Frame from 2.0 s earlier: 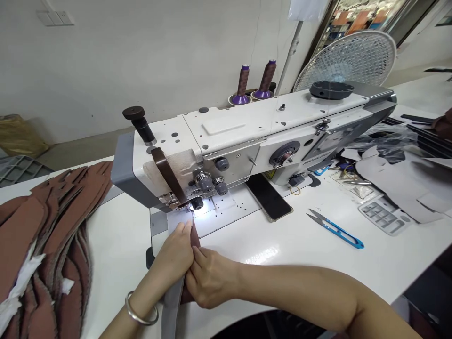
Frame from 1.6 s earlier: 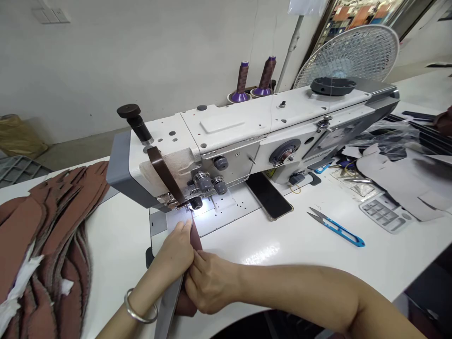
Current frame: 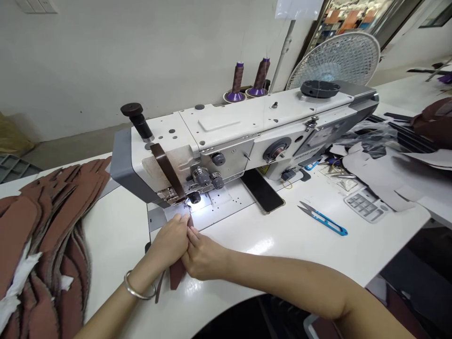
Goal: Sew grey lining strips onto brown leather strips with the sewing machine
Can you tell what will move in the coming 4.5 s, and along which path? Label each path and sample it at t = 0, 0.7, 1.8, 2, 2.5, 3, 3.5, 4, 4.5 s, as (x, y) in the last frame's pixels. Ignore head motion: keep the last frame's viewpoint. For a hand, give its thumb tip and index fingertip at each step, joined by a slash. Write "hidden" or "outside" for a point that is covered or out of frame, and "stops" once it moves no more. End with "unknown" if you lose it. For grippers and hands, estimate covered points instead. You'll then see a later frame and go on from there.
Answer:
brown leather strip with grey lining: (179, 266) (187, 220) (187, 214) (187, 213) (185, 212) (188, 212) (184, 211) (110, 166) (141, 179)
left hand: (184, 228)/(191, 222) (181, 227)/(188, 229) (184, 227)/(191, 228) (185, 225)/(191, 227) (184, 222)/(189, 214) (182, 223)/(188, 219) (177, 213)/(183, 209) (176, 213)/(182, 213) (178, 215)/(185, 214)
right hand: (184, 256)/(181, 247) (183, 251)/(180, 244) (191, 247)/(188, 245) (191, 241)/(188, 237) (191, 236)/(185, 227) (192, 235)/(186, 223) (193, 232)/(186, 221) (195, 233)/(186, 221) (200, 231)/(188, 221)

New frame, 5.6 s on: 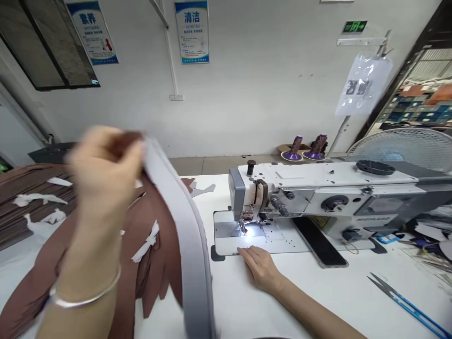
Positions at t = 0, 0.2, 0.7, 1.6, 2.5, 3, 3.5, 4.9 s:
brown leather strip with grey lining: (199, 246) (196, 291) (227, 287) (223, 307) (233, 313) (249, 292) (250, 285) (242, 288)
wide grey-backed leather panel: hidden (93, 221) (95, 231) (154, 232) (180, 269) (213, 255) (217, 249) (223, 249)
right hand: (247, 255)/(236, 248) (231, 260)/(220, 247) (227, 267)/(226, 266) (227, 261)/(231, 267) (238, 269)/(238, 270) (246, 252)/(244, 253) (246, 248)/(245, 250) (249, 259)/(246, 256)

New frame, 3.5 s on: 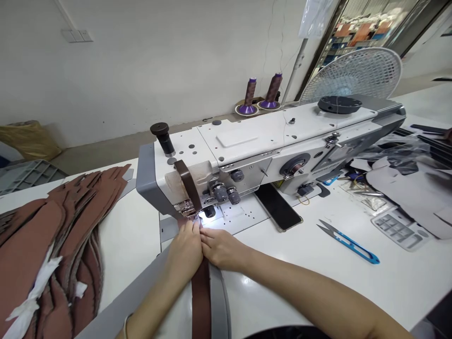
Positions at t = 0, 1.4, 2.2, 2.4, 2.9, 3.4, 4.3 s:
brown leather strip with grey lining: (207, 292) (195, 306) (191, 301) (190, 302) (192, 299) (195, 293) (193, 292)
wide grey-backed leather panel: (134, 297) (145, 293) (160, 277) (162, 278) (171, 305) (176, 307) (179, 297)
left hand: (192, 237)/(199, 228) (194, 239)/(200, 237) (194, 239)/(198, 232) (193, 238)/(197, 230) (194, 239)/(199, 232) (195, 238)/(200, 229) (194, 242)/(203, 236)
right hand: (198, 248)/(199, 247) (203, 261)/(201, 256) (202, 258)/(201, 254) stops

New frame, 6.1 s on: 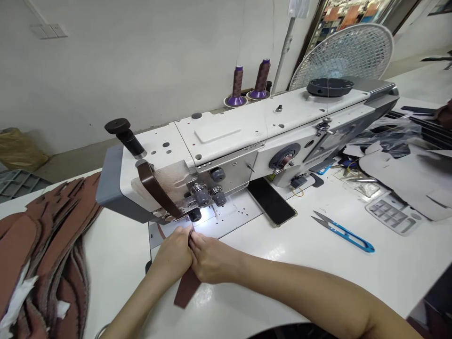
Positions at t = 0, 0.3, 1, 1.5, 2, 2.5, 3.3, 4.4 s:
brown leather strip with grey lining: (189, 282) (190, 277) (188, 263) (185, 248) (184, 245) hidden hidden (149, 180)
wide grey-backed leather panel: (175, 226) (177, 228) (182, 224) (186, 227) (187, 226) (187, 223) (185, 223) (143, 188)
left hand: (183, 240)/(193, 229) (179, 248)/(191, 239) (185, 241)/(192, 238) (179, 236)/(189, 226) (180, 233)/(188, 227) (180, 229)/(187, 224) (176, 223)/(183, 221) (180, 224)/(187, 223)
right hand: (190, 255)/(191, 252) (191, 259)/(191, 252) (191, 254)/(187, 246) (192, 255)/(187, 247) (190, 253)/(185, 246) (188, 252)/(181, 240) (191, 253)/(181, 239) (190, 249)/(178, 247)

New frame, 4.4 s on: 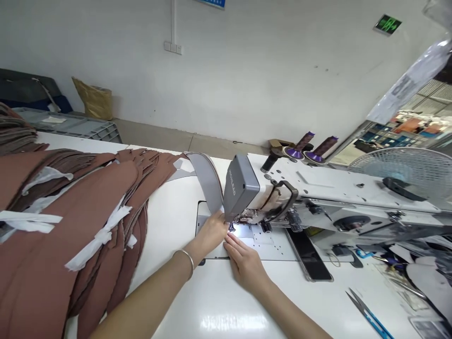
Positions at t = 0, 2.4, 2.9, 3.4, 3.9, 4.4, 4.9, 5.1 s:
narrow brown leather strip: hidden (115, 249) (130, 225) (132, 221) (188, 252) (222, 269) (223, 283) (220, 289)
curved brown leather strip with grey back: hidden (37, 261) (37, 261) (37, 261) (37, 261) (62, 257) (63, 258) (129, 270)
right hand: (233, 253)/(221, 245) (239, 259)/(224, 250) (241, 257)/(224, 250) (239, 261)/(222, 251) (196, 262)/(189, 252) (236, 308)/(232, 311) (233, 302)/(215, 288) (224, 296)/(213, 282)

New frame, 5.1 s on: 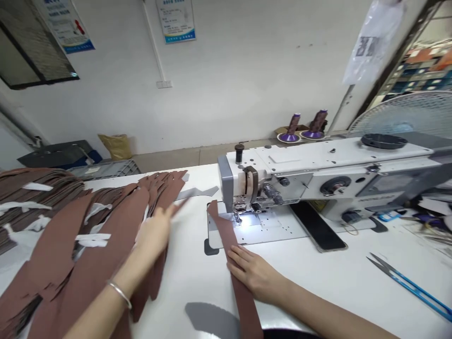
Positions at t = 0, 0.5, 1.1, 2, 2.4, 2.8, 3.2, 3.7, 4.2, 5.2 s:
narrow brown leather strip: (239, 273) (240, 302) (244, 301) (243, 302) (245, 268) (241, 310) (239, 308) (239, 306) (236, 302) (229, 293)
curved brown leather strip with grey back: (157, 256) (214, 291) (215, 278) (218, 276) (219, 279) (209, 265) (206, 258) (207, 257) (209, 253) (211, 250)
left hand: (161, 223)/(173, 209) (225, 256)/(228, 250) (231, 242)/(237, 226) (234, 238)/(240, 225) (232, 240)/(239, 226) (235, 246)/(239, 229) (236, 243)/(239, 230) (236, 241)/(238, 233) stops
right hand: (238, 274)/(227, 265) (236, 270)/(232, 260) (242, 267)/(236, 255) (243, 263)/(241, 258) (243, 301)/(243, 292) (247, 284)/(245, 278) (245, 275)/(241, 267) (243, 267)/(239, 258) (242, 264)/(238, 255) (241, 265)/(236, 254)

